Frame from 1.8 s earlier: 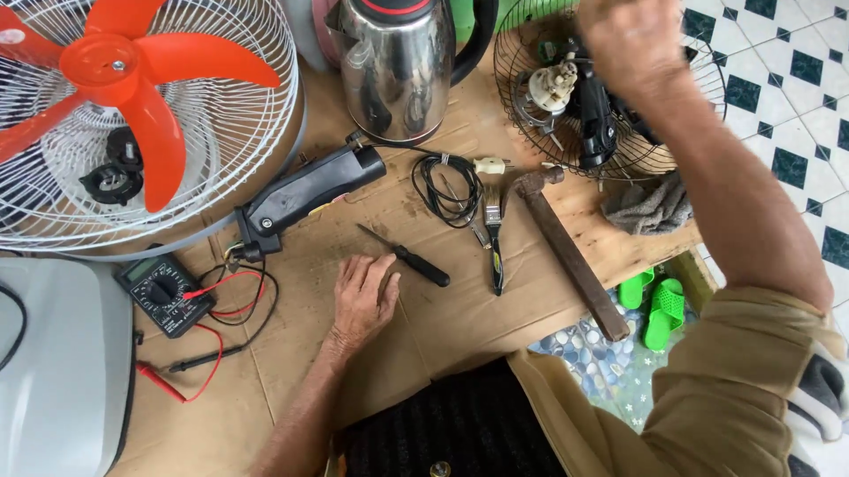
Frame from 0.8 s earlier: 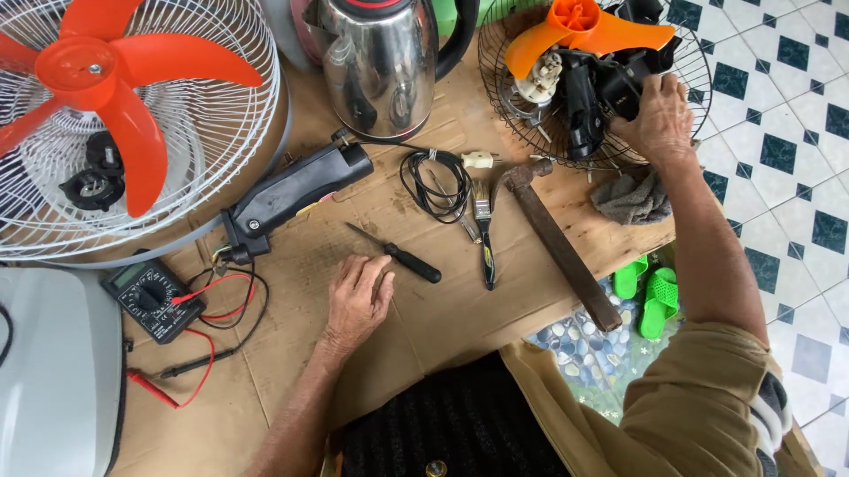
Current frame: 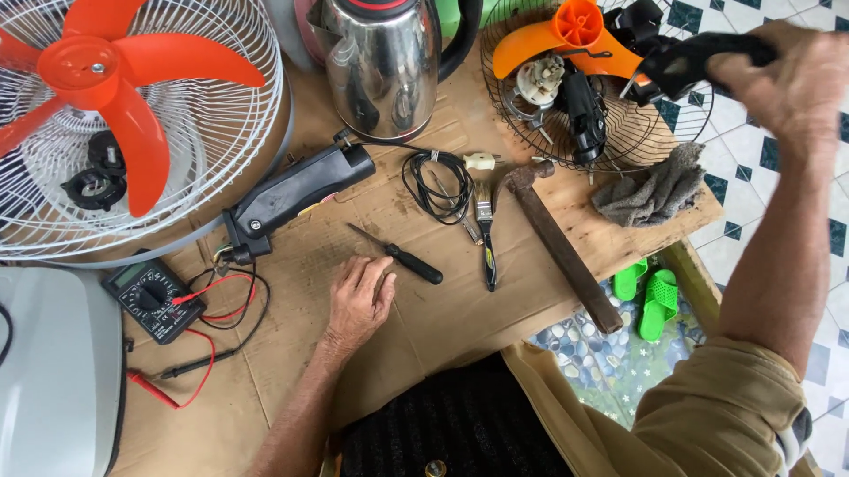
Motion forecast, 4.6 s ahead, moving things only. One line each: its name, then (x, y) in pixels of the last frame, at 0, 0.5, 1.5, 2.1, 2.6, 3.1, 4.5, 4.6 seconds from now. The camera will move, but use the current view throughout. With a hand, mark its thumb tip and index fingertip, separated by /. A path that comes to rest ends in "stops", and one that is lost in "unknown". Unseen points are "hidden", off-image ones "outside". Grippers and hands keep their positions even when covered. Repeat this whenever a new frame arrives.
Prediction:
black plastic fan neck joint with metal link: (696, 62) (558, 153) (322, 279) (317, 290) (322, 286) (284, 263) (301, 267) (302, 266)
left hand: (390, 274)/(389, 261) (367, 279)/(367, 262) (295, 276)/(289, 275) (333, 296)/(293, 271) (353, 290)/(295, 268) (316, 263)/(262, 243) (315, 262)/(280, 242) (314, 261)/(280, 242)
right hand: (722, 57)/(743, 48) (609, 154)/(587, 123) (356, 275)/(353, 272) (349, 320)/(341, 294) (343, 300)/(334, 244) (402, 250)/(385, 230) (435, 259)/(431, 245) (435, 256)/(430, 244)

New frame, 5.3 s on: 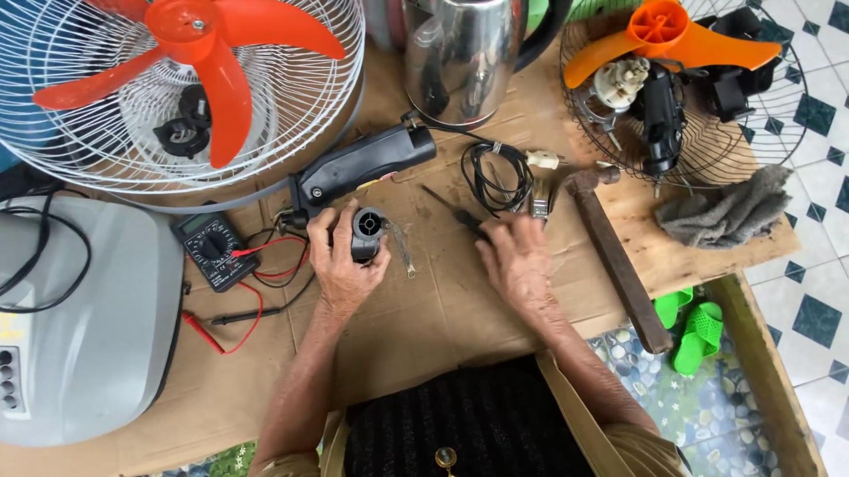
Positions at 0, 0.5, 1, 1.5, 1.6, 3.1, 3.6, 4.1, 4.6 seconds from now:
black plastic fan neck joint with metal link: (365, 233) (377, 229) (382, 216) (345, 214) (344, 213) (356, 208) (346, 213) stops
clear-handled tester screwdriver: hidden hidden (479, 199) (433, 178) (433, 176) (429, 174) (445, 181) (433, 178) (428, 182)
left hand: (382, 234)/(356, 205) (388, 231)/(368, 201) (390, 218)/(372, 186) (356, 209)/(333, 182) (356, 207)/(330, 180) (366, 208)/(339, 179) (360, 208)/(331, 178) stops
right hand: (486, 242)/(489, 229) (537, 225)/(555, 215) (523, 177)/(514, 173) (464, 148)/(460, 154) (462, 148)/(458, 153) (432, 185)/(432, 182) (460, 173)/(471, 158) (452, 164)/(456, 153) (440, 170)/(448, 160)

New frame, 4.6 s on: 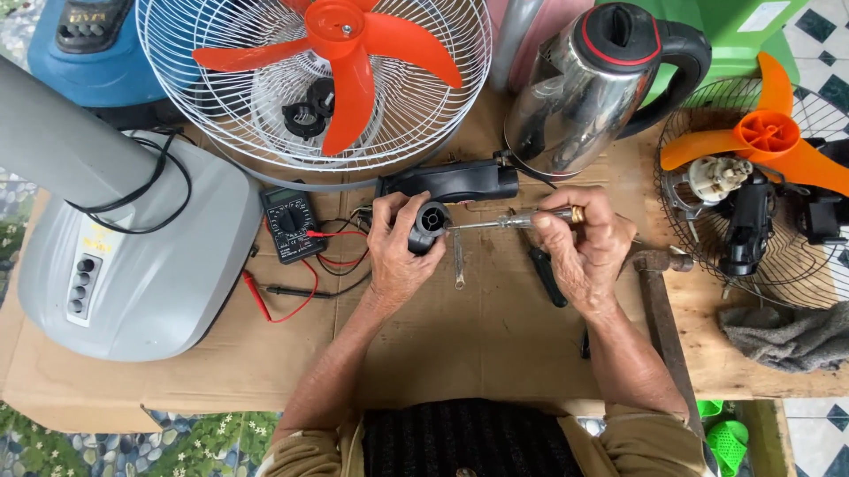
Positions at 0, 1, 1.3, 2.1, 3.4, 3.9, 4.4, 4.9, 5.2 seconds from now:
black plastic fan neck joint with metal link: (427, 227) (423, 222) (425, 221) (445, 236) (454, 255) (453, 246) stops
clear-handled tester screwdriver: (520, 220) (502, 230) (506, 243) (520, 245) (517, 261) (527, 251) (518, 246) (509, 254) (525, 255)
left hand: (441, 226)/(426, 194) (429, 220)/(419, 192) (428, 219)/(422, 194) (444, 247)/(445, 214) (459, 266)/(458, 245) (455, 257)/(459, 226) (454, 267)/(457, 238) (449, 264)/(449, 232) (448, 259)/(452, 228)
right hand: (537, 213)/(545, 205) (507, 238)/(528, 224) (520, 247)/(514, 233) (525, 245)/(537, 260) (538, 269)/(534, 272) (528, 252)/(550, 268) (530, 247)/(531, 245) (526, 257)/(522, 250) (525, 259)/(521, 265)

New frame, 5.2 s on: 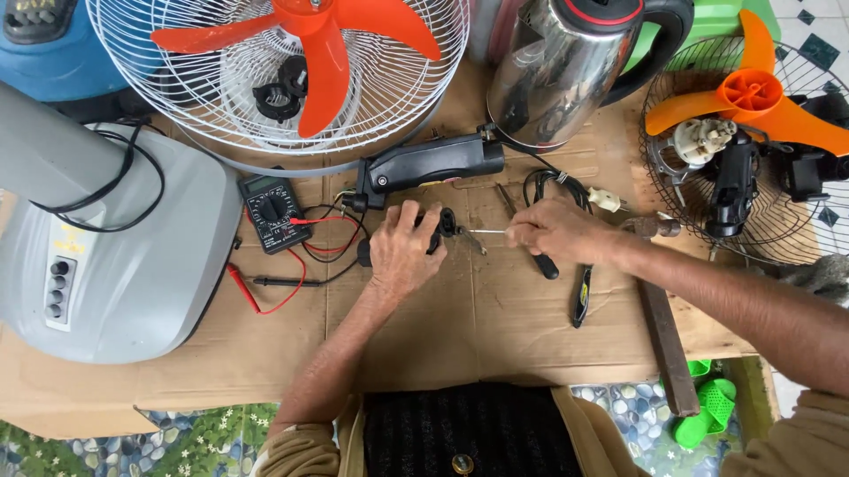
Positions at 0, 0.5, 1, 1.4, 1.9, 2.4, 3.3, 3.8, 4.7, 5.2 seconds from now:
black plastic fan neck joint with metal link: (435, 229) (431, 224) (429, 222) (424, 220) (415, 219) (408, 217) (410, 215) (414, 214) (441, 224) (418, 215)
clear-handled tester screwdriver: (511, 232) (507, 227) (511, 218) (497, 223) (495, 223) (497, 209) (492, 226) (506, 257) stops
small paintbrush with black and yellow handle: (584, 286) (584, 286) (584, 286) (584, 286) (584, 286) (584, 286) (584, 286) (584, 286) (619, 260) (622, 251)
left hand: (434, 241)/(436, 209) (432, 236)/(430, 202) (431, 232)/(429, 199) (431, 228)/(424, 196) (432, 222)/(420, 190) (424, 217)/(409, 187) (415, 215)/(403, 187) (423, 218)/(410, 186) (449, 232)/(432, 201) (440, 218)/(413, 188)
right hand: (510, 236)/(507, 243) (506, 238)/(502, 231) (504, 229)/(504, 220) (501, 227)/(498, 215) (495, 225)/(488, 211) (501, 218)/(492, 198) (498, 233)/(494, 215) (505, 263)/(506, 249) (571, 294)/(594, 296) (584, 255)/(592, 224)

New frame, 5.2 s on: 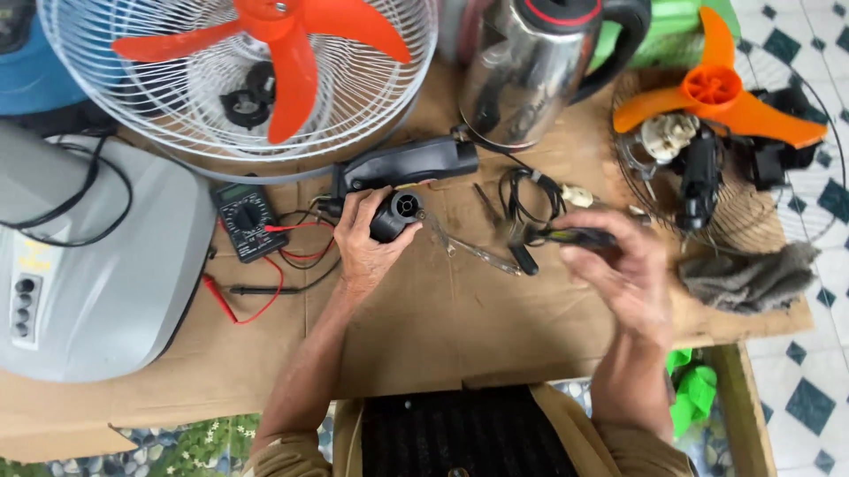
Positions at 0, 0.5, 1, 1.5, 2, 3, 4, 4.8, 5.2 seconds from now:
black plastic fan neck joint with metal link: (395, 215) (384, 208) (384, 206) (402, 206) (392, 199) (390, 202) (388, 199) (393, 201) (387, 197)
small paintbrush with black and yellow handle: (568, 236) (462, 169) (439, 183) (484, 173) (452, 180) (455, 186) (454, 181) (467, 186) (463, 185)
left hand: (418, 217)/(389, 187) (405, 211)/(377, 185) (410, 212)/(380, 182) (416, 216)/(392, 184) (408, 209)/(380, 177) (409, 208)/(379, 174) stops
right hand: (559, 248)/(565, 217) (476, 160)/(479, 152) (462, 177)/(460, 170) (485, 177)/(481, 172) (460, 182)/(456, 181) (469, 184)/(463, 180) (460, 182)/(450, 173) (462, 187)/(459, 185) (458, 188)/(451, 186)

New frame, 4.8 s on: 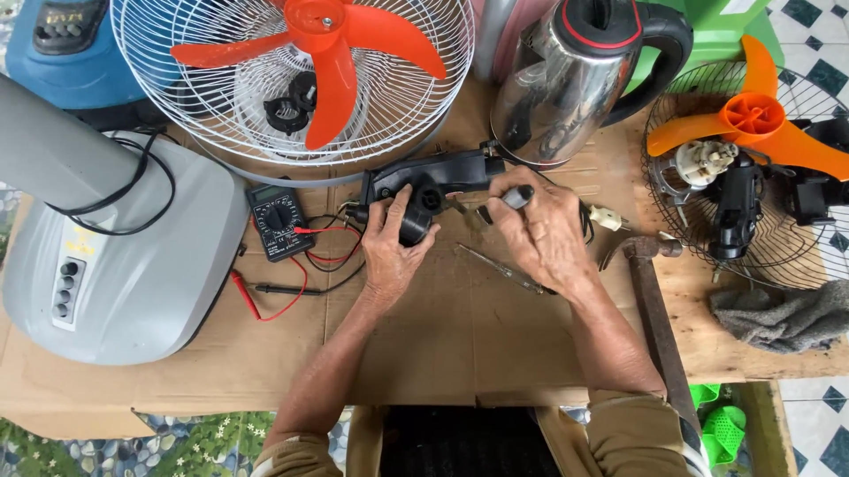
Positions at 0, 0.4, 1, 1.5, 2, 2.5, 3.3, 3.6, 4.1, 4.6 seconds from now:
small paintbrush with black and yellow handle: (501, 204) (497, 204) (488, 204) (495, 202) (495, 202) (509, 205) (517, 194) (516, 196) (509, 205) (502, 211)
left hand: (433, 224)/(408, 187) (430, 222)/(402, 187) (431, 222)/(402, 187) (430, 222)/(403, 186) (432, 223)/(406, 188) (440, 226)/(416, 191) (439, 227)/(418, 193) (441, 229)/(421, 194) stops
right hand: (490, 203)/(488, 202) (487, 205)/(480, 203) (483, 202)/(474, 204) (496, 204)/(487, 200) (492, 204)/(487, 196) (498, 205)/(492, 198) (516, 192)/(507, 190) (514, 194)/(507, 192) (503, 200)/(497, 196) (494, 218)/(485, 212)

